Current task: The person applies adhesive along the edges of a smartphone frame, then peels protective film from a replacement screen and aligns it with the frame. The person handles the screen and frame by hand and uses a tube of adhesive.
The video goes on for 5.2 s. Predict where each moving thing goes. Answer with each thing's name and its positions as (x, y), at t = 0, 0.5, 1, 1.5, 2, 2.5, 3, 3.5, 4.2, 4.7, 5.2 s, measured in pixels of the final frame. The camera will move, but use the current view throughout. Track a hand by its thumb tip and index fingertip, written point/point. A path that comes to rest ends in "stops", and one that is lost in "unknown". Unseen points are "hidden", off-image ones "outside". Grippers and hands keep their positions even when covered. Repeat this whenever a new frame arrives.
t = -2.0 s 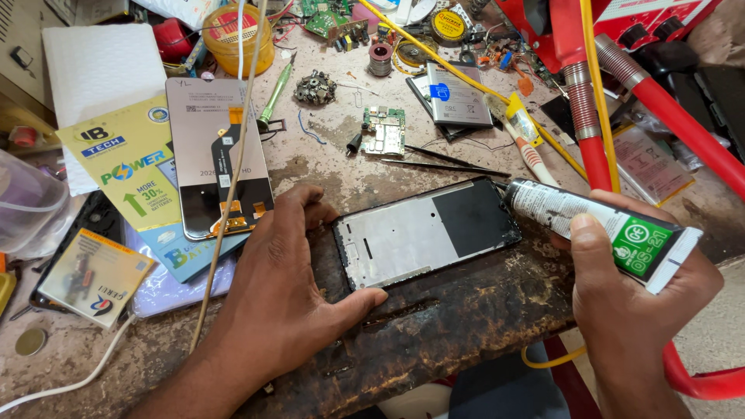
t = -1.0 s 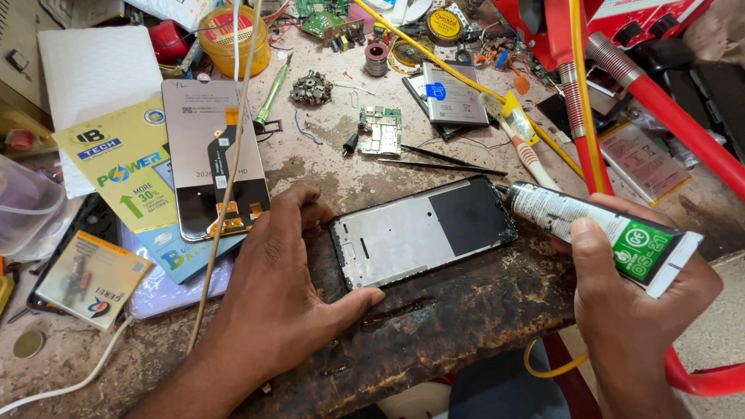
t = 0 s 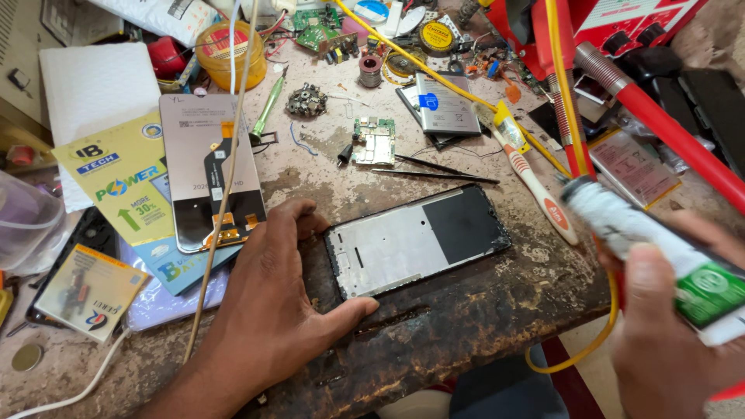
black and green adhesive tube: (658, 250) (684, 204) (614, 196) (610, 193) (610, 193) (610, 193) (610, 193) (615, 195) (663, 230) (648, 220) (639, 223)
left hand: (368, 307)/(311, 203) (368, 316)/(304, 208) (374, 311)/(312, 205) (339, 282)/(310, 288) (327, 351)/(314, 357) (312, 346)/(306, 350) (371, 297)/(323, 187) (352, 305)/(304, 200) (358, 312)/(306, 231) (360, 316)/(305, 237) (360, 315)/(306, 245)
right hand: (640, 246)/(657, 228) (742, 226)/(715, 183) (632, 249)/(618, 185) (538, 348)/(549, 320) (454, 401)/(451, 379) (485, 394)/(476, 368) (566, 236)/(608, 194) (570, 228)/(609, 182) (690, 272)/(681, 257) (670, 232)/(661, 212) (641, 233)/(641, 225)

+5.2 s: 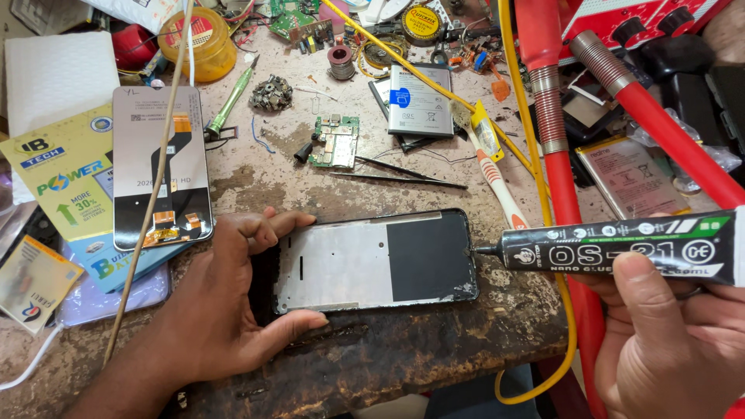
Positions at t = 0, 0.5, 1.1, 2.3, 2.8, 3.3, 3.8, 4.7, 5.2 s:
black and green adhesive tube: (623, 248) (621, 251) (623, 251) (622, 243) (726, 201) (634, 198) (602, 193) hidden hidden
black and silver smartphone frame: (377, 261) (377, 261) (377, 262) (377, 264) (372, 251) (353, 241) stops
yellow tape dispenser: outside outside outside outside outside outside outside outside (10, 288)
left hand: (318, 318)/(263, 243) (319, 318)/(265, 244) (317, 318)/(266, 247) (317, 319)/(269, 243) (326, 309)/(270, 228) (281, 231)/(263, 207) (302, 333)/(301, 325) outside outside
right hand: (634, 256)/(638, 245) (636, 261)/(634, 251) (637, 261)/(631, 252) (625, 256)/(633, 250) outside (629, 212)/(659, 189) (487, 346)/(505, 330) (229, 313)/(241, 246) outside/(24, 382)

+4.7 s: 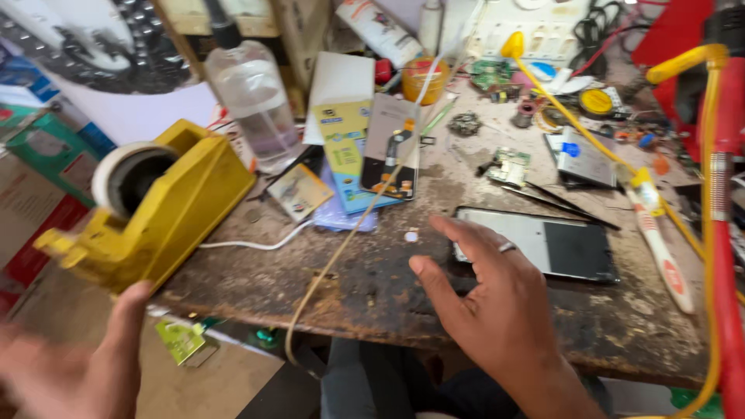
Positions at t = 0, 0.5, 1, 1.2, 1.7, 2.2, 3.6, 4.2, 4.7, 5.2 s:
replacement phone screen with flex cable: (391, 147) (391, 147) (391, 147) (391, 147) (391, 147) (391, 147) (391, 147) (420, 139) (519, 226) (491, 219)
yellow tape dispenser: (157, 209) (211, 214) (205, 211) (203, 214) (194, 209) (181, 212) (167, 220) (183, 216) (172, 220) (172, 220)
left hand: (145, 282)/outside (262, 305)/(176, 276) (269, 257)/(212, 234) (267, 266)/(217, 250) (266, 263)/(212, 241) (268, 269)/(215, 213) (294, 271)/(216, 229) (254, 271)/(150, 233) (485, 263)/(466, 148) (473, 236)/(463, 189)
right hand: (417, 263)/(434, 221) (278, 292)/(277, 259) (213, 199)/(238, 215) (217, 203)/(235, 213) (245, 205)/(250, 209) (260, 223)/(267, 225) (433, 145)/(456, 110) (442, 152)/(483, 111) (552, 215)/(590, 80) (546, 222)/(632, 79)

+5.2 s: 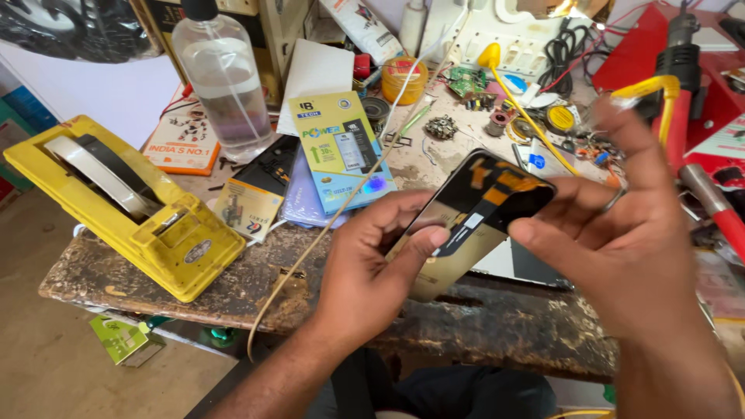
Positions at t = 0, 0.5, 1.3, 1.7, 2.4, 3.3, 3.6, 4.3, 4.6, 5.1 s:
replacement phone screen with flex cable: (468, 223) (411, 213) (429, 214) (432, 222) (433, 224) (432, 225) (430, 223) (425, 226) stops
left hand: (444, 238)/(437, 191) (451, 215)/(435, 165) (443, 160)/(457, 153) (454, 155)/(447, 152) (445, 155)/(446, 152) (436, 162)/(441, 154) (434, 157)/(445, 153) (436, 152)/(439, 152) (433, 152)/(437, 150) (441, 156)/(442, 151)
right hand: (513, 228)/(599, 99) (484, 226)/(556, 104) (475, 212)/(475, 130) (473, 216)/(466, 134) (476, 203)/(483, 164) (502, 159)/(497, 157) (498, 153)/(494, 155) (506, 161)/(499, 149) (519, 156)/(506, 147) (502, 166)/(498, 151)

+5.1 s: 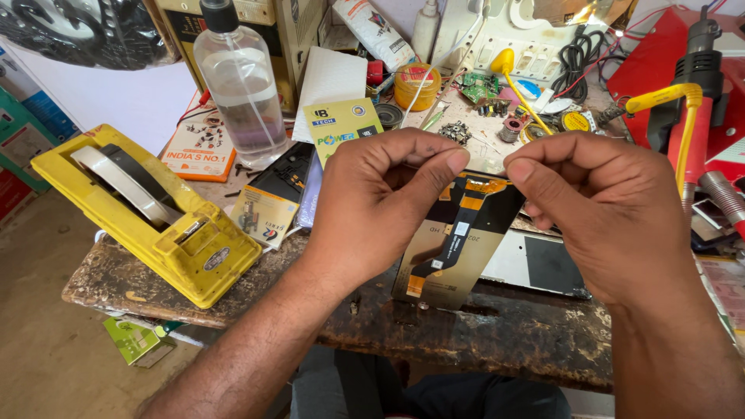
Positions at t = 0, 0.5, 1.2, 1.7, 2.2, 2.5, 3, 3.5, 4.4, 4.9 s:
left hand: (459, 163)/(459, 158) (461, 166)/(462, 161) (458, 166)/(459, 162) (458, 169)/(460, 160) (458, 170)/(463, 163) (456, 172)/(462, 170) (458, 172)/(464, 168) (473, 197)/(480, 176) (457, 193)/(479, 186) (444, 180)/(470, 178)
right hand: (519, 173)/(515, 158) (520, 174)/(517, 162) (519, 174)/(519, 162) (518, 177)/(517, 165) (519, 178)/(517, 165) (520, 179)/(516, 167) (509, 203)/(504, 168) (509, 200)/(506, 170) (495, 215)/(494, 174) (471, 248)/(475, 172)

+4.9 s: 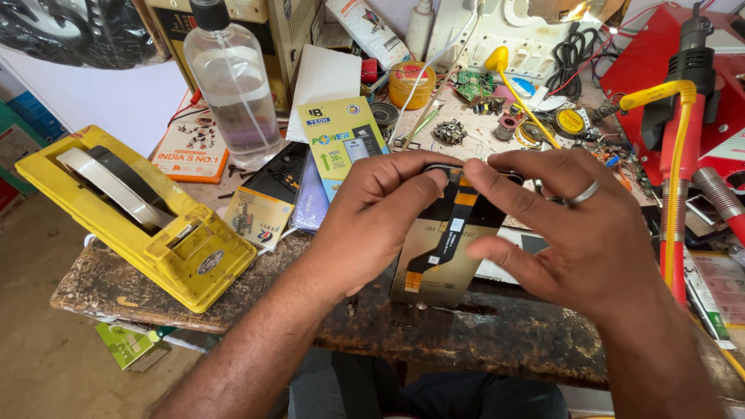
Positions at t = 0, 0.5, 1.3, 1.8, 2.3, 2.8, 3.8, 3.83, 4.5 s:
replacement phone screen with flex cable: (449, 236) (450, 237) (460, 252) (470, 265) (479, 273) (473, 277) (521, 217) (521, 218) (506, 205)
left hand: (441, 179)/(466, 177) (460, 178)/(476, 176) (481, 194)/(488, 191) (472, 204)/(487, 204) (486, 212)/(503, 210) (469, 193)/(492, 193) (487, 237)/(513, 201) (486, 237)/(513, 202) (480, 231)/(510, 202)
right hand: (468, 247)/(472, 171) (455, 257)/(470, 175) (512, 195)/(559, 134) (529, 201)/(586, 137) (539, 205)/(594, 134) (533, 198)/(567, 130) (556, 228)/(590, 149) (556, 229)/(591, 148) (521, 235)/(586, 146)

